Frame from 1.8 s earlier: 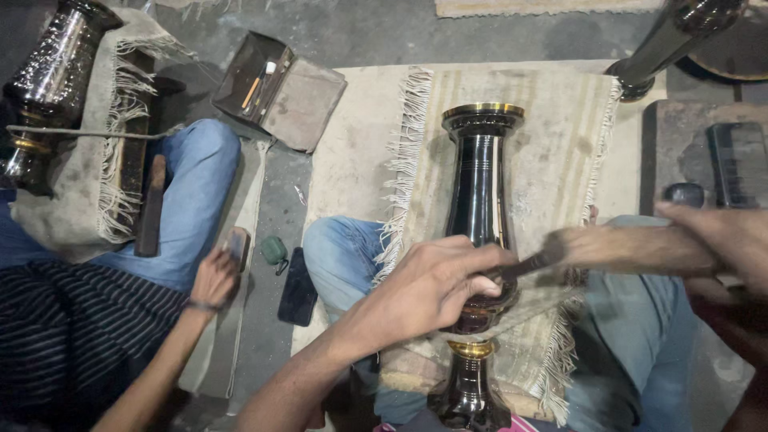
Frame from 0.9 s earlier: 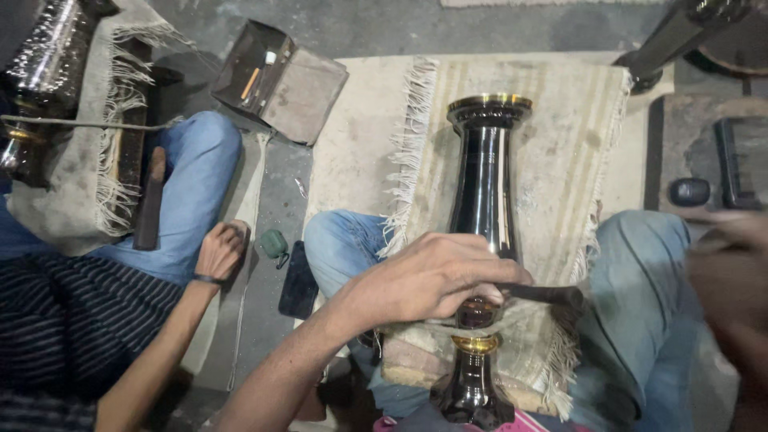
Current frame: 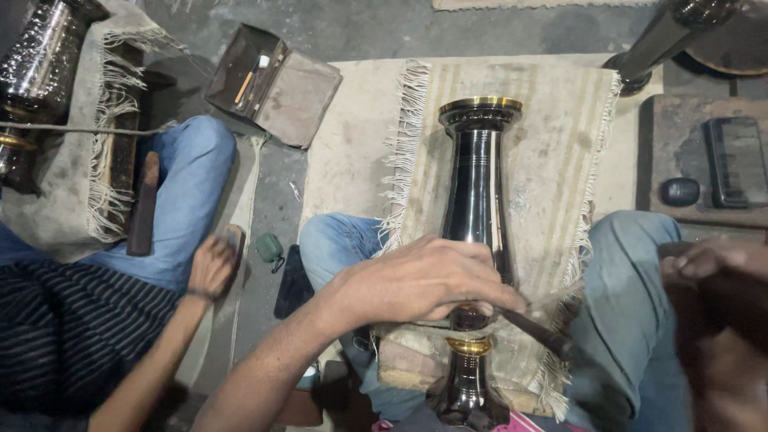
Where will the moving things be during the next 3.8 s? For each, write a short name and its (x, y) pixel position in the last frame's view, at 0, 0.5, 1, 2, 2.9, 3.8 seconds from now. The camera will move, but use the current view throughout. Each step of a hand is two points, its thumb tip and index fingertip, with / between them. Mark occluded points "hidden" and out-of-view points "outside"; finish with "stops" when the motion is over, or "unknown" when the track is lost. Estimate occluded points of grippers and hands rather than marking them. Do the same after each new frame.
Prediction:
wooden mallet stick: (726, 300) (667, 223) (549, 165) (561, 154) (502, 239) (528, 136)
dark metal chisel: (528, 326) (459, 238) (453, 229) (454, 250) (442, 306) (453, 242)
left hand: (459, 305)/(513, 302) (467, 275)/(458, 242) (465, 266)/(456, 235) (463, 279)/(451, 251) (458, 288)/(449, 274) (469, 273)/(454, 247)
right hand: (652, 315)/(668, 251) (564, 247)/(593, 204) (608, 209)/(584, 136) (649, 191)/(636, 106) (620, 272)/(549, 217) (616, 172)/(562, 124)

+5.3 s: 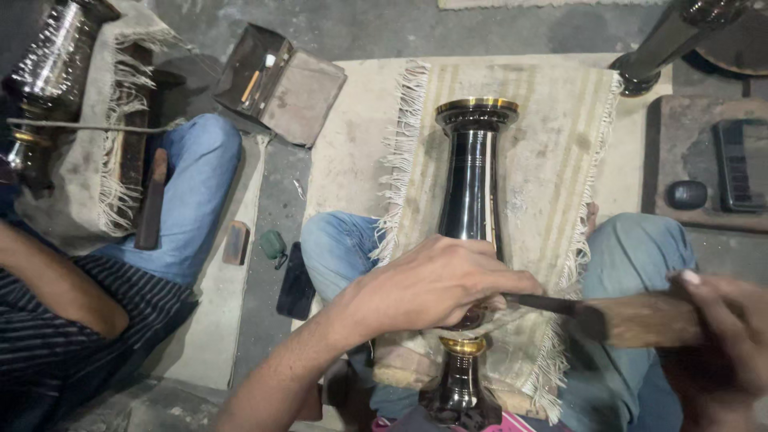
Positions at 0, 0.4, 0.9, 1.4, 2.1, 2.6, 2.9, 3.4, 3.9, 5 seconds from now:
wooden mallet stick: (648, 320) (652, 334) (594, 237) (551, 240) (745, 274) (667, 279) (632, 235) (660, 235) (511, 241) (614, 284)
dark metal chisel: (538, 302) (543, 324) (456, 256) (446, 293) (528, 308) (481, 255) (486, 264) (492, 273) hidden (379, 300)
left hand: (480, 300)/(535, 286) (479, 299)/(535, 300) (469, 280)/(455, 250) (469, 285)/(464, 273) (458, 303)/(516, 284) (465, 281)/(476, 250) (468, 286)/(476, 254) (468, 288)/(481, 259) (454, 291)/(465, 278) (405, 313)/(390, 296)
right hand: (669, 301)/(700, 290) (643, 326)/(693, 294) (635, 280)/(630, 202) (634, 265)/(608, 186) (664, 264)/(676, 242) (665, 307)/(674, 249) (663, 266)/(656, 195) (665, 259)/(628, 195) (602, 257)/(539, 168) (552, 296)/(555, 264)

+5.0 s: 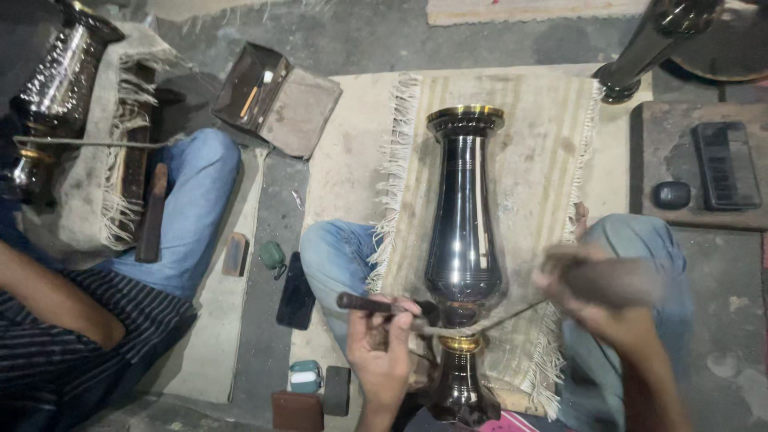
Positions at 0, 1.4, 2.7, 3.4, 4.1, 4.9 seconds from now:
wooden mallet stick: (606, 282) (525, 363) (655, 313) (635, 289) (611, 271) (602, 257)
dark metal chisel: (378, 306) (429, 263) (529, 276) (525, 274) (516, 275) (493, 271)
left hand: (404, 318)/(389, 301) (438, 289)/(435, 266) (463, 297)/(515, 265) (476, 288)/(511, 259) (449, 295)/(503, 265) (440, 295)/(480, 257)
right hand: (546, 296)/(548, 265) (551, 380)/(535, 338) (608, 303)/(623, 307) (607, 304)/(627, 300) (609, 285)/(624, 274) (640, 280)/(648, 254)

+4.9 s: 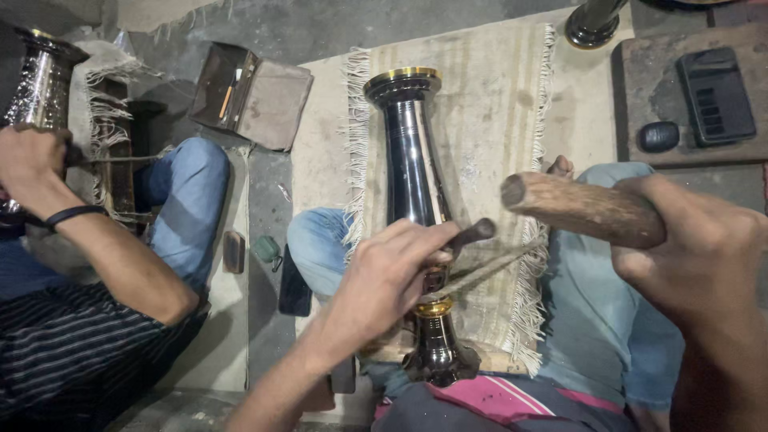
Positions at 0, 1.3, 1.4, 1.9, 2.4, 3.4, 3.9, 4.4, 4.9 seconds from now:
wooden mallet stick: (584, 209) (639, 237) (636, 231) (699, 255) (540, 209) (635, 235) (662, 211) (713, 217) (524, 202)
dark metal chisel: (468, 236) (493, 242) (495, 245) (500, 257) (449, 251) (494, 253) (487, 244) (488, 256) (468, 253)
left hand: (420, 267)/(451, 224) (446, 259)/(478, 227) (456, 262)/(481, 234) (444, 264)/(485, 243) (429, 270)/(435, 245) (447, 266)/(476, 237) (455, 261)/(477, 229) (456, 259)/(481, 236) (433, 263)/(438, 248)
right hand: (625, 227)/(630, 199) (631, 260)/(647, 234) (641, 260)/(653, 237) (609, 244)/(636, 231) (612, 231)/(584, 160) (648, 228)/(650, 190) (667, 234)/(674, 200) (629, 213)/(633, 200) (606, 221)/(561, 143)

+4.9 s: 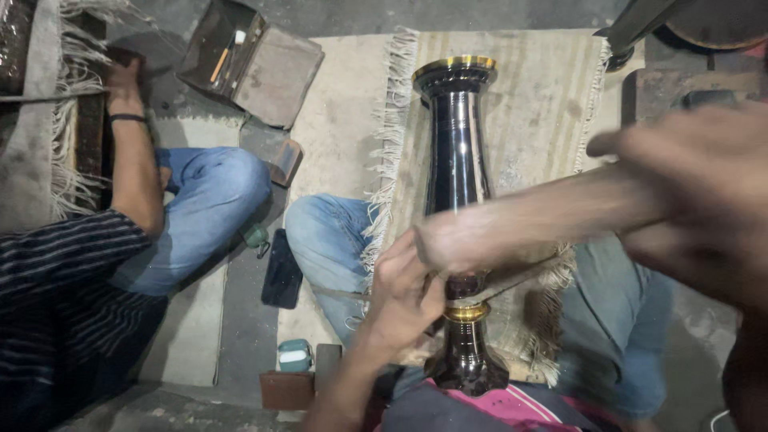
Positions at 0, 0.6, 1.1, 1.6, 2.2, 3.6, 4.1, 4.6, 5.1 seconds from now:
wooden mallet stick: (552, 214) (559, 208) (652, 257) (668, 230) (708, 187) (572, 239) (615, 209) (603, 223) (488, 199)
dark metal chisel: (489, 259) (464, 254) (511, 274) (503, 254) (482, 253) (459, 264) (461, 246) (454, 261) (432, 248)
left hand: (447, 265)/(457, 251) (449, 268)/(460, 249) (459, 277)/(493, 252) (467, 264)/(493, 237) (453, 262)/(473, 237) (451, 270)/(462, 251) (446, 259)/(457, 236) (432, 263)/(453, 242) (432, 256)/(438, 251)
right hand: (632, 241)/(601, 159) (646, 229)/(619, 150) (635, 225)/(654, 225) (664, 233)/(669, 183) (607, 207)/(614, 177) (640, 234)/(624, 164) (664, 218)/(650, 164) (567, 249)/(577, 158) (539, 197)/(500, 140)

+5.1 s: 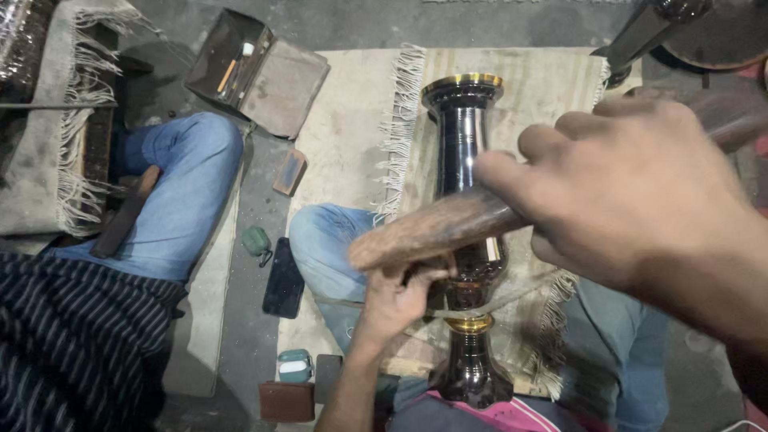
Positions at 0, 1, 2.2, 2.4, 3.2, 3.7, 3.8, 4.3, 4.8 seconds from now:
wooden mallet stick: (492, 212) (512, 182) (556, 178) (565, 191) (609, 208) (685, 179) (591, 205) (595, 155) (537, 240)
dark metal chisel: (435, 260) (395, 235) (441, 245) (458, 228) (503, 224) (500, 232) (494, 228) (456, 239) hidden
left hand: (434, 268)/(440, 263) (428, 260)/(415, 239) (457, 262)/(447, 232) (457, 263)/(449, 230) (480, 258)/(487, 226) (476, 260)/(485, 228) (471, 258)/(479, 226) (456, 266)/(449, 240) (448, 284)/(448, 263)
right hand: (542, 211)/(504, 155) (543, 193)/(512, 144) (628, 227)/(605, 169) (637, 247)/(620, 174) (653, 257)/(661, 202) (626, 231)/(648, 172) (634, 242)/(627, 168) (634, 211)/(654, 129) (640, 270)/(592, 220)

